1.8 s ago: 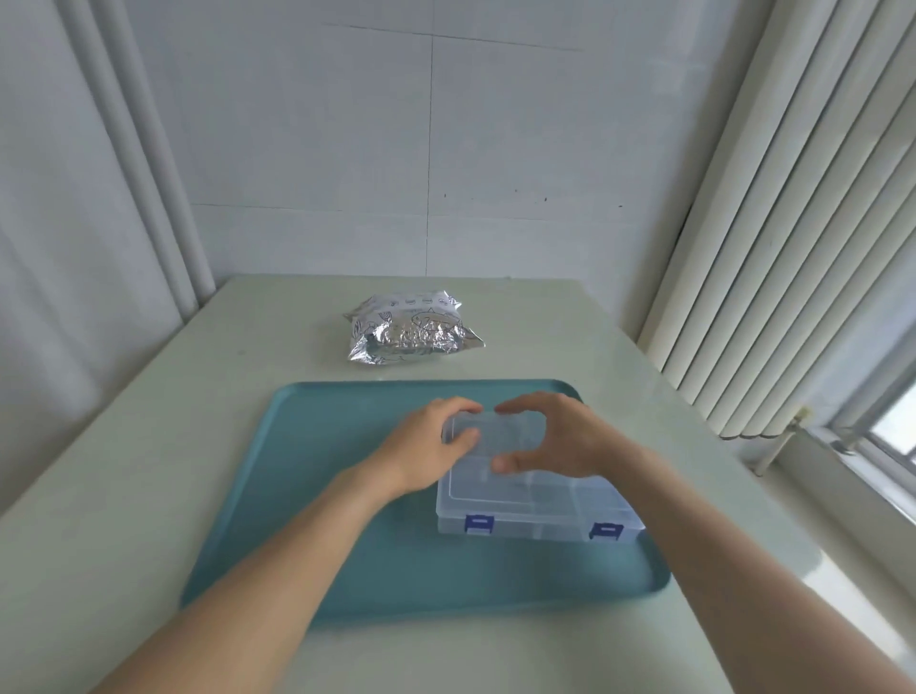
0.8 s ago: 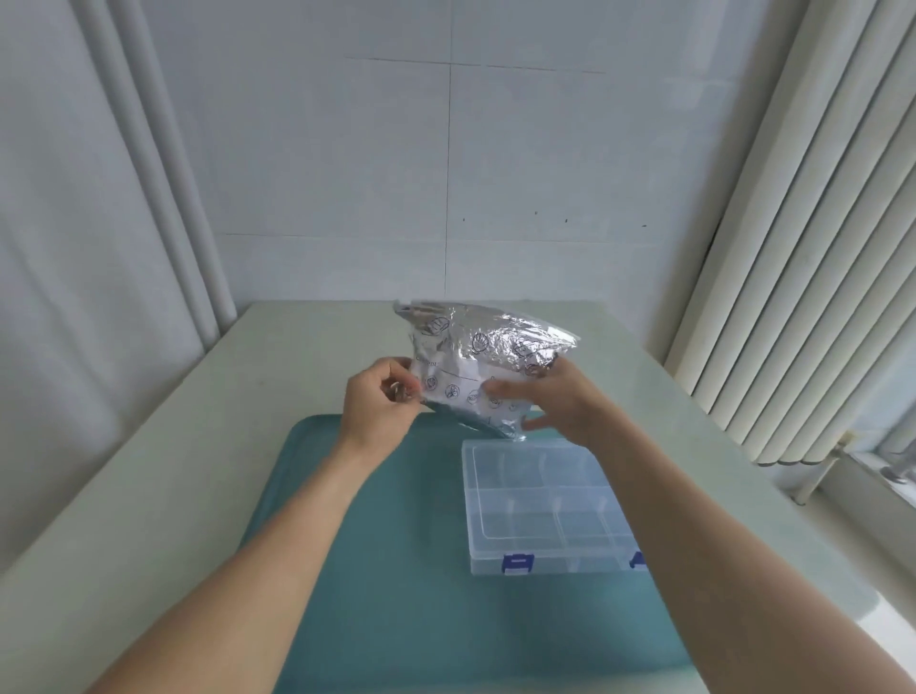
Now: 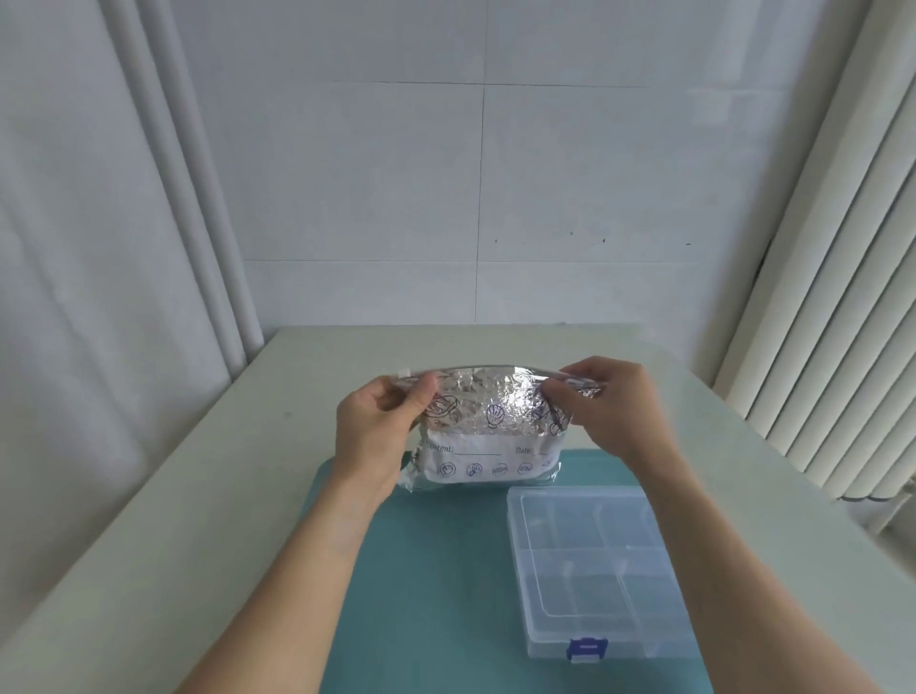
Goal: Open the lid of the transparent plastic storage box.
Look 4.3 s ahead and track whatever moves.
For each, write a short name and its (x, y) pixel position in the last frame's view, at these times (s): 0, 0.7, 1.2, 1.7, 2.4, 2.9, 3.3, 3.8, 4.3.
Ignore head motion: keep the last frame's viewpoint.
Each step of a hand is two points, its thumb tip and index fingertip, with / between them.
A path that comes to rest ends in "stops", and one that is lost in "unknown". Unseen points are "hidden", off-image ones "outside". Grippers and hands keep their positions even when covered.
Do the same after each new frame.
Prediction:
silver foil zip bag: (487, 425) (500, 440) (483, 423) (455, 427) (426, 417) (422, 493) (406, 473) (404, 484) (404, 484)
left hand: (437, 384)/(429, 384) (498, 379)/(489, 378) (420, 354)/(423, 364) (398, 340)/(392, 372) (394, 384)/(393, 363) (458, 470)/(441, 434) (444, 453)/(440, 421) (656, 546)/(634, 504) (609, 609)/(636, 549)
right hand: (544, 384)/(555, 381) (487, 367)/(481, 370) (554, 381)/(547, 386) (541, 380)/(548, 401) (489, 433)/(485, 395) (486, 486)/(454, 434) (543, 477)/(535, 433) (675, 660)/(635, 544) (737, 623)/(691, 574)

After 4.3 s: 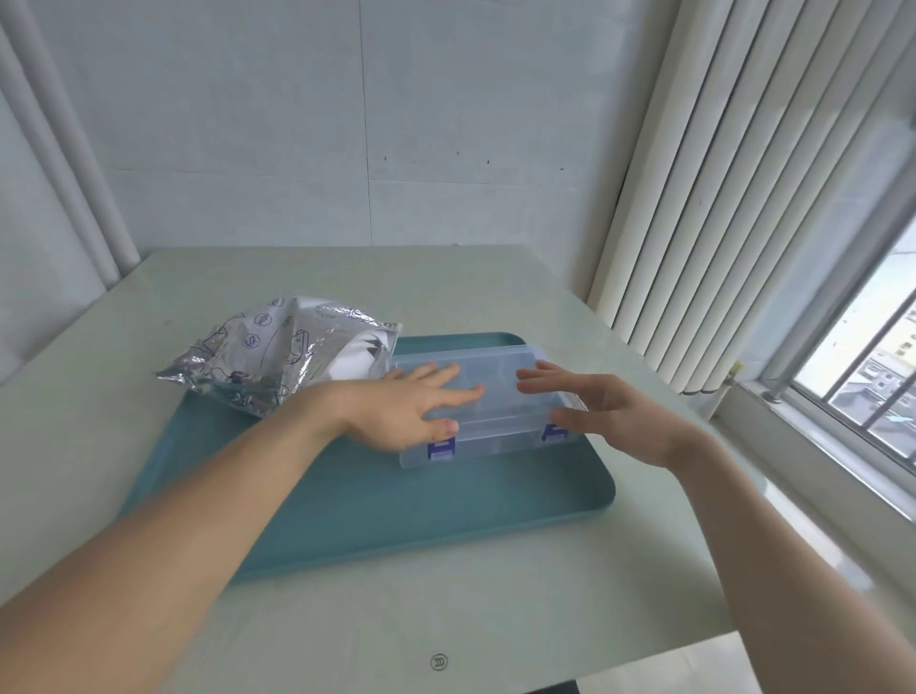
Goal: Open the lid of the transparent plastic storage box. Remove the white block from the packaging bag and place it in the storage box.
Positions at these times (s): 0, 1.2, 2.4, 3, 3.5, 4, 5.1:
silver foil zip bag: (286, 353) (286, 353) (286, 353) (286, 353) (286, 353) (279, 358) (242, 358)
transparent plastic storage box with hinged lid: (484, 403) (484, 404) (490, 408) (495, 419) (492, 408) (471, 401) (471, 401)
left hand: (457, 422)/(483, 384) (462, 438)/(487, 385) (460, 491)/(438, 470) (448, 470)/(401, 352) (437, 437)/(412, 382) (345, 361)/(337, 304) (299, 312)/(304, 295)
right hand: (550, 422)/(521, 394) (565, 454)/(504, 358) (504, 452)/(499, 369) (525, 432)/(513, 379) (536, 289)/(574, 239) (428, 337)/(423, 322) (304, 310)/(305, 296)

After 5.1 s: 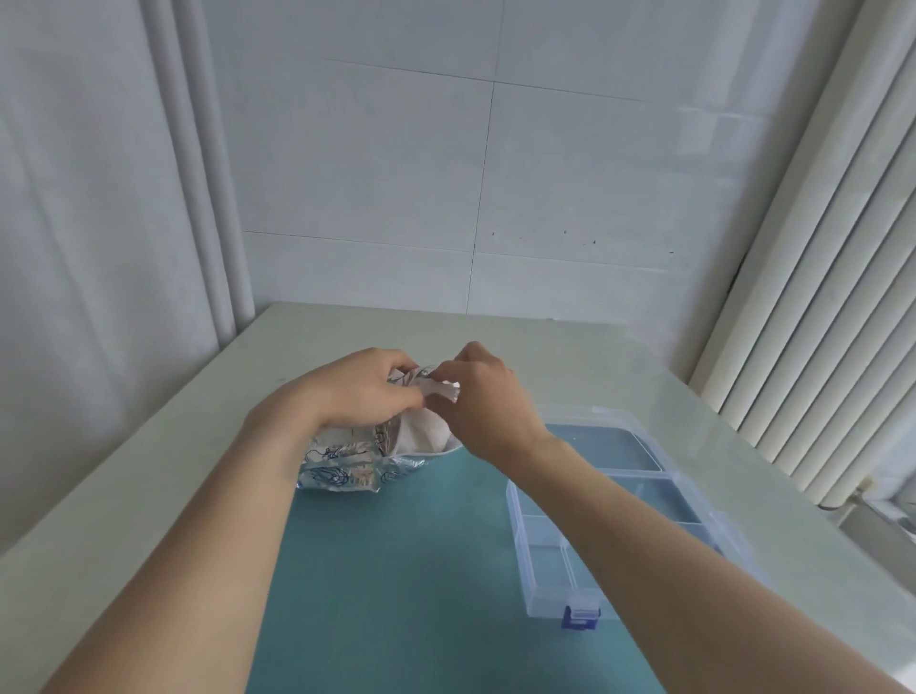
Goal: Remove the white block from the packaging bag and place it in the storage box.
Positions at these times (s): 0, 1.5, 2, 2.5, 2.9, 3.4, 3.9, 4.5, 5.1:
silver foil zip bag: (369, 444) (367, 449) (353, 429) (362, 428) stops
block of stacked white pads: hidden (462, 418) (483, 408) (520, 363) (485, 339) (474, 364) (504, 376) (507, 386) (502, 391)
left hand: (427, 397)/(429, 378) (456, 443)/(447, 386) (413, 407)/(427, 383) (498, 406)/(462, 362) (478, 310)/(494, 352) (464, 331)/(488, 341) (494, 376)/(513, 372) (503, 353)/(531, 376) (539, 377)/(545, 383)
right hand: (427, 393)/(427, 377) (455, 434)/(454, 425) (495, 413)/(487, 416) (517, 365)/(517, 366) (504, 329)/(480, 353) (497, 354)/(514, 330) (542, 352)/(544, 358) (535, 373)/(539, 377) (519, 371)/(517, 349)

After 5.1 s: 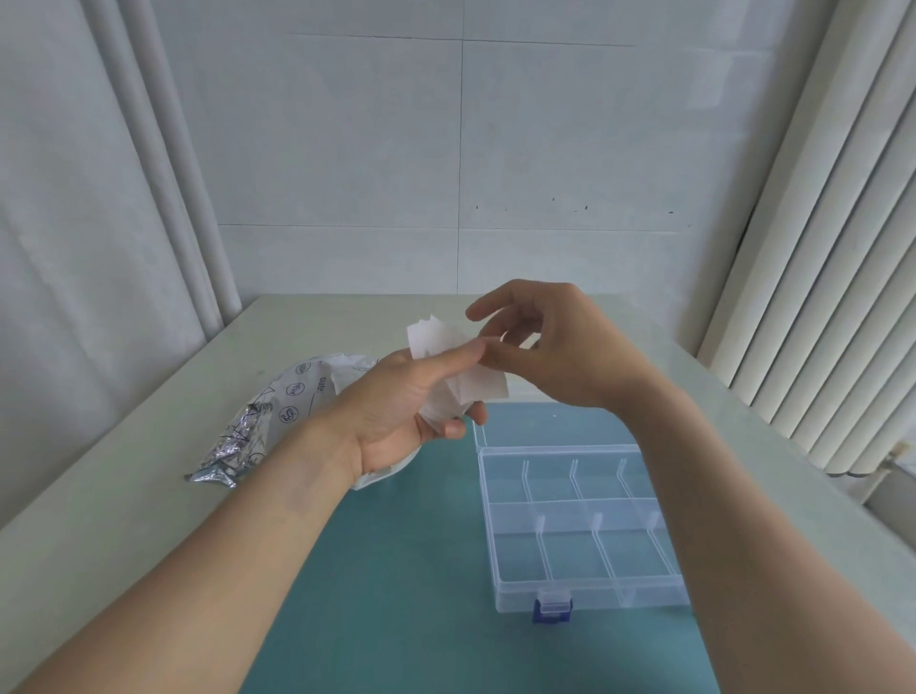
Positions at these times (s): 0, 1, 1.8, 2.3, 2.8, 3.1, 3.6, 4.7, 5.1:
block of stacked white pads: (457, 369) (476, 401) (475, 365) (464, 348) (460, 357) (458, 362) (463, 369) (468, 375) (439, 320)
left hand: (490, 351)/(504, 358) (502, 438)/(524, 413) (475, 366)/(502, 372) (454, 339)/(492, 352) (429, 318)/(481, 337) (437, 326)/(476, 345) (450, 325)/(504, 350) (456, 339)/(507, 361) (417, 299)/(452, 303)
right hand: (476, 347)/(473, 323) (455, 356)/(454, 347) (499, 302)/(504, 307) (495, 304)/(496, 307) (481, 345)/(492, 343) (480, 359)/(491, 338) (470, 349)/(485, 333) (462, 372)/(488, 336) (460, 320)/(495, 317)

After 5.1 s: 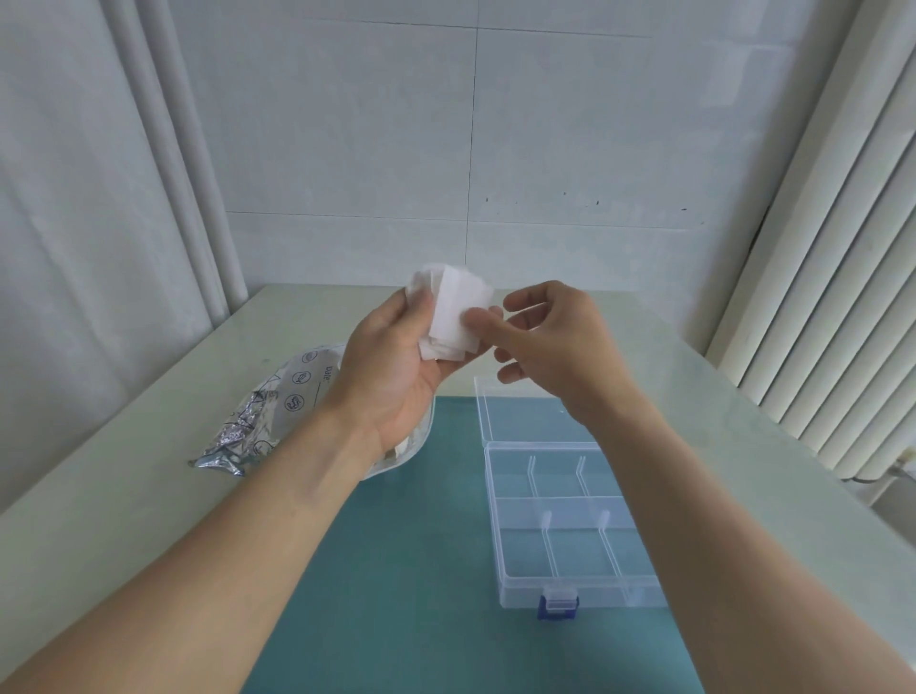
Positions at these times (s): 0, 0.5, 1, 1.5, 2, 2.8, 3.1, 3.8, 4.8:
block of stacked white pads: (449, 310) (453, 341) (453, 364) (451, 370) (445, 370) (458, 385) (464, 401) (473, 409) (453, 377)
left hand: (428, 287)/(463, 293) (477, 348)/(493, 338) (486, 347)/(500, 339) (495, 351)/(504, 340) (494, 373)/(500, 348) (481, 445)/(447, 403) (492, 443)/(482, 432) (488, 455)/(514, 432) (495, 361)/(504, 350)
right hand: (471, 311)/(506, 309) (440, 421)/(441, 283) (440, 432)/(433, 309) (440, 420)/(441, 323) (451, 427)/(438, 314) (436, 395)/(416, 365) (439, 381)/(436, 377) (468, 357)/(465, 365) (458, 437)/(443, 332)

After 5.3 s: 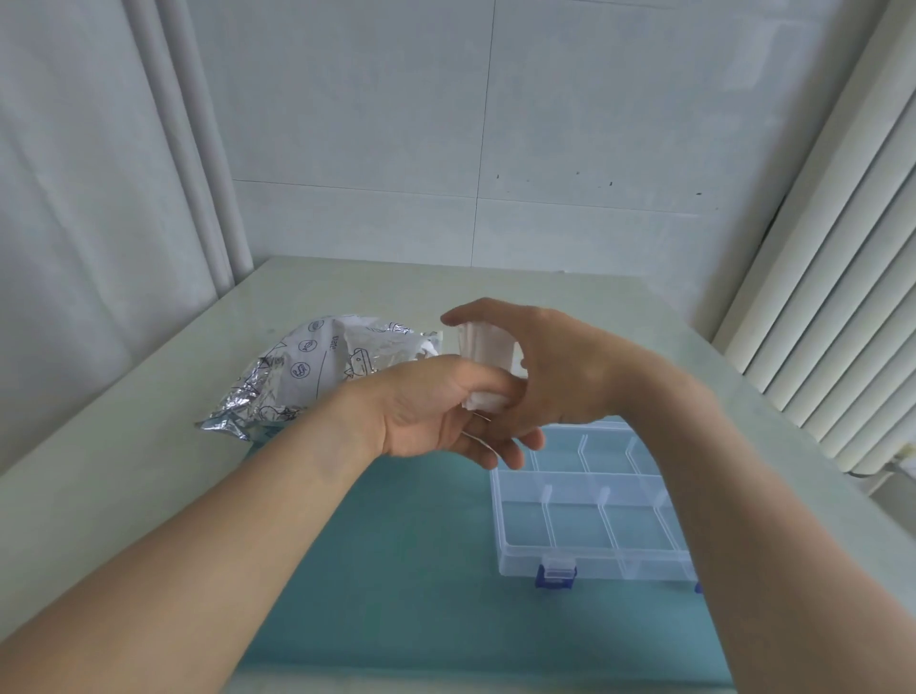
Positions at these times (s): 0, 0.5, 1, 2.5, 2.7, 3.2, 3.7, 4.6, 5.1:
silver foil zip bag: (319, 372) (319, 372) (319, 372) (319, 372) (319, 372) (354, 403) (354, 393) (365, 398) (365, 400)
block of stacked white pads: (488, 363) (499, 404) (533, 440) (518, 471) (518, 471) (510, 469) stops
left hand: (535, 397)/(544, 423) (530, 447)/(539, 447) (514, 459)/(466, 475) (508, 471)/(474, 489) (505, 451)/(467, 470) (425, 323)/(394, 332) (381, 335)/(376, 345) (404, 323)/(405, 329) (407, 328)/(404, 335)
right hand: (485, 426)/(443, 316) (511, 379)/(495, 372) (524, 413)/(528, 415) (519, 439)/(540, 435) (526, 446)/(523, 427) (531, 461)/(513, 433) (472, 352)/(480, 331) (427, 400)/(426, 356) (446, 375)/(423, 361)

